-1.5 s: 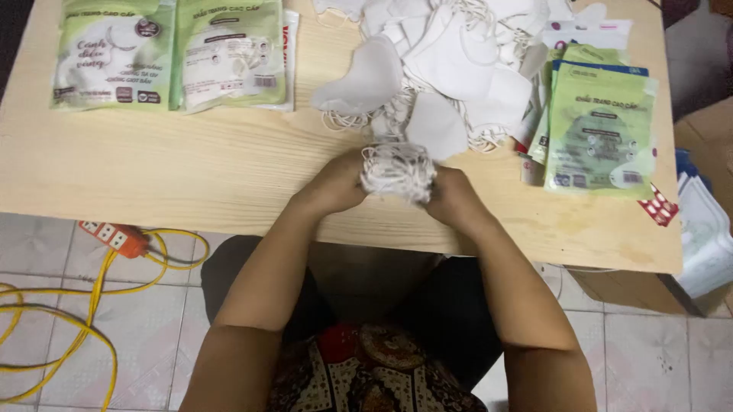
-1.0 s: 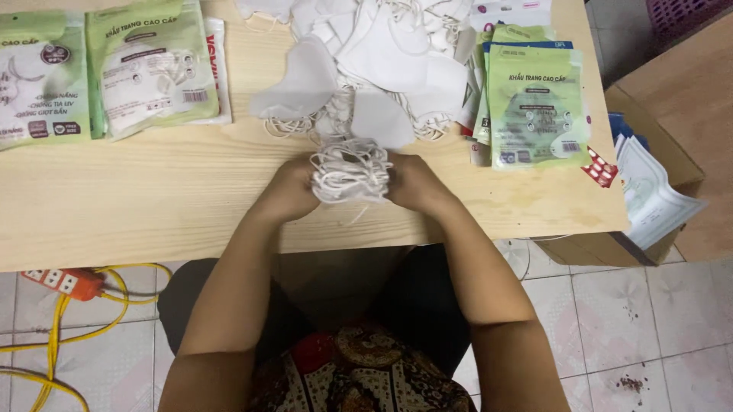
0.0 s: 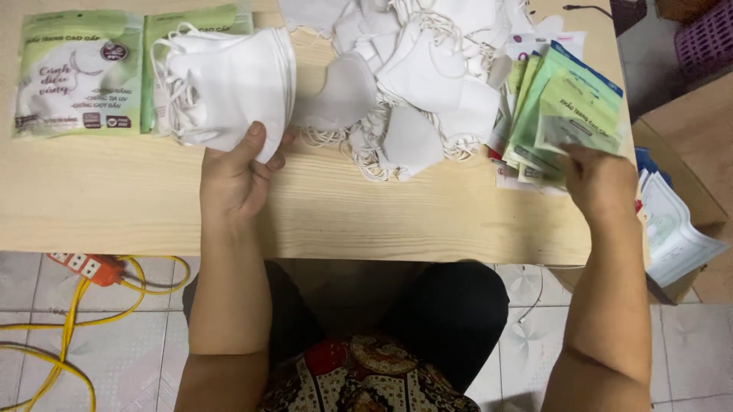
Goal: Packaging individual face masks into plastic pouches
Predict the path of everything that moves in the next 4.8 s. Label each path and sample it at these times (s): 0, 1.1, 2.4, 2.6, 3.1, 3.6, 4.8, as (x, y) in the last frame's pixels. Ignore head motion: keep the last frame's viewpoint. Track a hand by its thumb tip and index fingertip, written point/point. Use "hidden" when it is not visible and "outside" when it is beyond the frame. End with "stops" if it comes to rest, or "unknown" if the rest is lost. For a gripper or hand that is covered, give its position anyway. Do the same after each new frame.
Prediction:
stack of white face masks: (229, 92) (389, 188) (373, 186) (374, 188) (373, 185) (384, 165) (356, 184)
light green plastic mask pouch: (581, 120) (284, 204) (283, 179) (270, 178) (284, 172) (278, 178) (263, 169)
left hand: (262, 126)/(251, 99) (367, 208)/(381, 189) (330, 182)/(327, 177) (328, 180)/(331, 156) (349, 186)/(348, 163) (306, 168)/(304, 146) (315, 172)/(311, 157)
right hand: (568, 158)/(561, 144) (388, 207)/(381, 179) (375, 196)/(373, 176) (370, 200)/(369, 180) (351, 190)/(354, 170) (390, 178)/(394, 157) (354, 198)/(356, 169)

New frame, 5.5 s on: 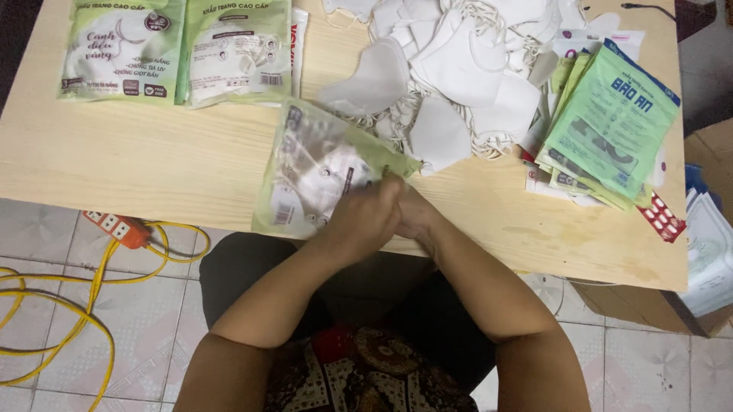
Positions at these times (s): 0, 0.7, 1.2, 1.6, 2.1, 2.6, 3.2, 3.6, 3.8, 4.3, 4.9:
stack of white face masks: (338, 183) (369, 248) (376, 191) (392, 205) (412, 195) (423, 177) (379, 184) (410, 128) (366, 141) hidden hidden
light green plastic mask pouch: (326, 172) (382, 231) (398, 150) (401, 188) (427, 163) (450, 135) (389, 157) (426, 98) (375, 111) (71, 30) (116, 42)
left hand: (400, 202)/(397, 194) (413, 217)/(410, 179) (333, 144)/(339, 146) (367, 167)/(364, 158) (382, 185)/(381, 163) (373, 184)/(370, 147) (365, 166)/(359, 142) (359, 160)/(338, 121) (375, 171)/(368, 162) (48, 49)/(56, 18) (155, 87)/(145, 40)
right hand: (367, 184)/(367, 164) (393, 182)/(391, 169) (489, 142)/(517, 100) (423, 165)/(430, 145) (462, 145)/(467, 128) (495, 129)/(505, 113) (407, 186)/(412, 156) (430, 150)/(439, 129) (400, 165)/(404, 143) (406, 176)/(397, 157) (430, 150)/(432, 137)

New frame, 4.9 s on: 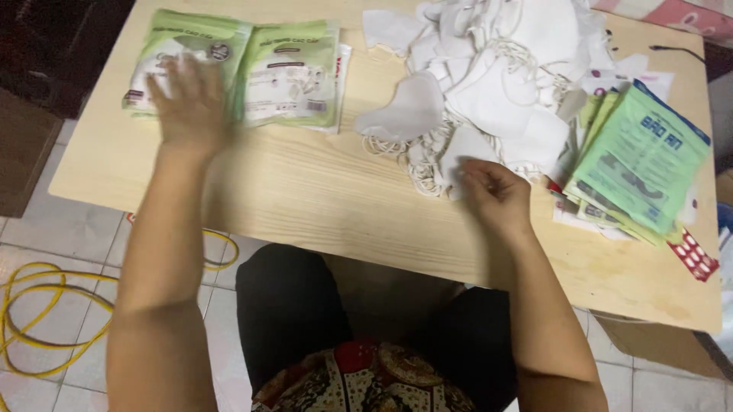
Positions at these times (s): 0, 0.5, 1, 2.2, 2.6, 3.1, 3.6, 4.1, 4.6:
small bunch of white face masks: (467, 152) (467, 158) (448, 208) (437, 189) (438, 189) (427, 180) (418, 179) stops
left hand: (214, 105)/(211, 64) (421, 179)/(432, 166) (441, 191)/(451, 173) (411, 154)/(421, 151) (420, 156)/(430, 157) (411, 156)/(419, 158) (403, 152)/(411, 144) (406, 156)/(414, 149) (408, 157)/(416, 155)
right hand: (462, 174)/(464, 162) (472, 173)/(494, 136) (452, 197)/(454, 188) (462, 165)/(465, 159) (451, 165)/(454, 160) (463, 145)/(459, 146) (480, 137)/(476, 118) (491, 131)/(491, 127) (479, 133)/(475, 123)

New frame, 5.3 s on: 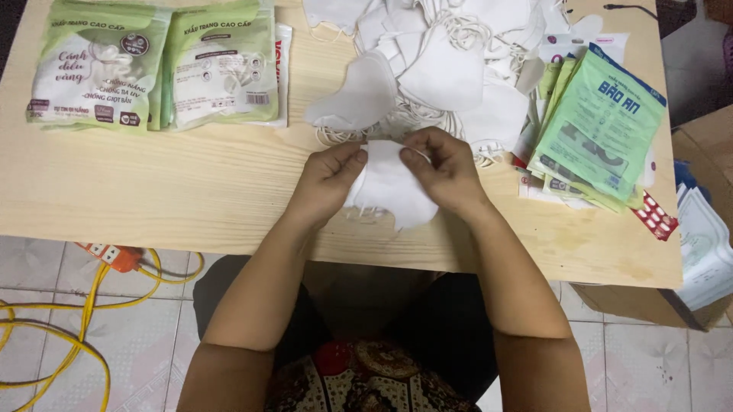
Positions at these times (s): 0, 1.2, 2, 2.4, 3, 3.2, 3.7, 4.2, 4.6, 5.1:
small bunch of white face masks: (369, 181) (379, 182) (368, 172) (370, 187) (375, 191) (374, 196) (379, 194) (381, 198) (377, 188) (375, 185)
white face mask: (441, 71) (440, 62) (415, 195) (391, 189) hidden hidden hidden hidden hidden hidden
left hand: (364, 147)/(376, 147) (360, 152)/(369, 141) (350, 156)/(358, 147) (364, 145)/(375, 145) (367, 152)/(378, 152) (369, 149)/(381, 146) (372, 160)/(383, 157) (380, 170)/(391, 167) (365, 161)/(374, 157) (364, 158)/(373, 159)
right hand: (405, 151)/(404, 142) (426, 102)/(423, 89) (427, 159)/(422, 145) (401, 154)/(396, 142) (380, 163)/(383, 146) (377, 164)/(373, 154) (389, 168)/(390, 160) (387, 171)/(391, 165) (419, 112)/(423, 95) (470, 89)/(463, 79)

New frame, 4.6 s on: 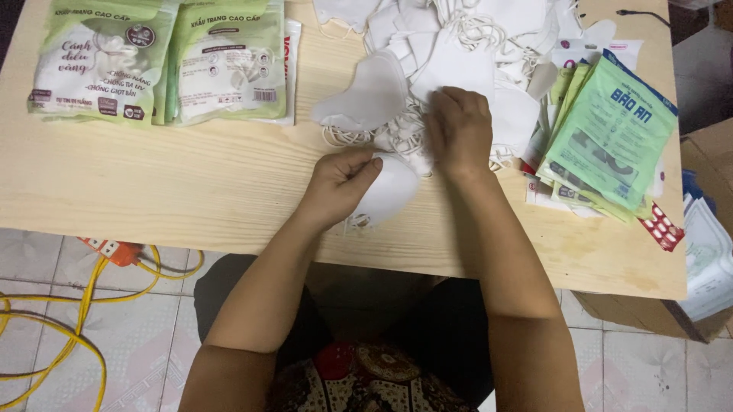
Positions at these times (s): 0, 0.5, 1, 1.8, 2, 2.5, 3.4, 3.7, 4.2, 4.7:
small bunch of white face masks: (385, 189) (383, 186) (373, 189) (386, 194) (386, 178) (387, 182) (385, 182) (381, 174) (376, 191) (384, 190)
white face mask: (456, 69) (454, 79) (406, 195) (398, 196) hidden hidden hidden hidden hidden hidden
white face mask: hidden hidden (457, 72) (457, 72) (457, 72) (451, 63) (455, 71) (447, 164) (401, 193) (391, 190)
left hand: (373, 161)/(382, 157) (373, 158)/(382, 159) (378, 148)/(386, 148) (382, 153)/(389, 144) (375, 151)/(383, 143) (377, 154)/(384, 143) (374, 159)/(384, 148) (366, 154)/(372, 144) (372, 149)/(382, 142) (369, 147)/(381, 153)
right hand: (429, 113)/(434, 96) (483, 92)/(476, 81) (400, 154)/(405, 144) (389, 154)/(396, 154) (423, 113)/(421, 108) (424, 103)/(426, 95) (494, 67)/(491, 60) (476, 120)/(485, 104) (410, 159)/(411, 148) (390, 169)/(398, 149)

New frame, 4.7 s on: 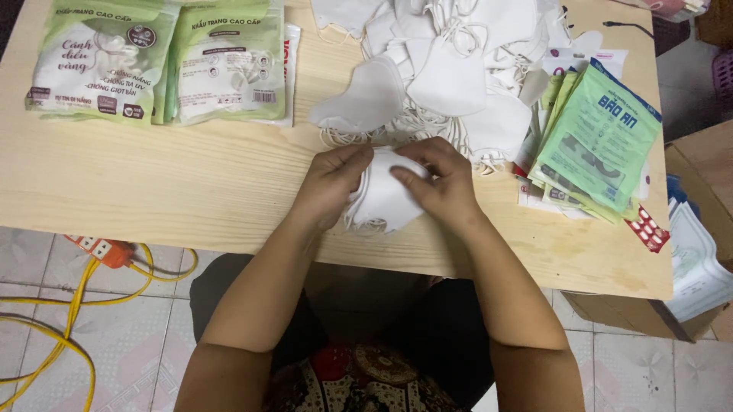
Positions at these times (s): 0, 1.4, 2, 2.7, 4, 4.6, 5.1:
small bunch of white face masks: (385, 190) (399, 198) (395, 194) (395, 195) (386, 192) (394, 195) (398, 190)
white face mask: (449, 78) (449, 78) (447, 72) (449, 70) (408, 192) (401, 195) hidden
left hand: (370, 148)/(382, 154) (389, 165)/(393, 154) (376, 158)/(382, 143) (380, 160)/(384, 146) (375, 154)/(381, 141) (383, 161)/(387, 144) (395, 187)/(392, 143)
right hand: (391, 170)/(399, 150) (401, 173)/(408, 148) (440, 113)/(436, 102) (439, 111)/(438, 103) (417, 167)/(415, 156) (410, 165)/(408, 158) (399, 185)/(401, 166)

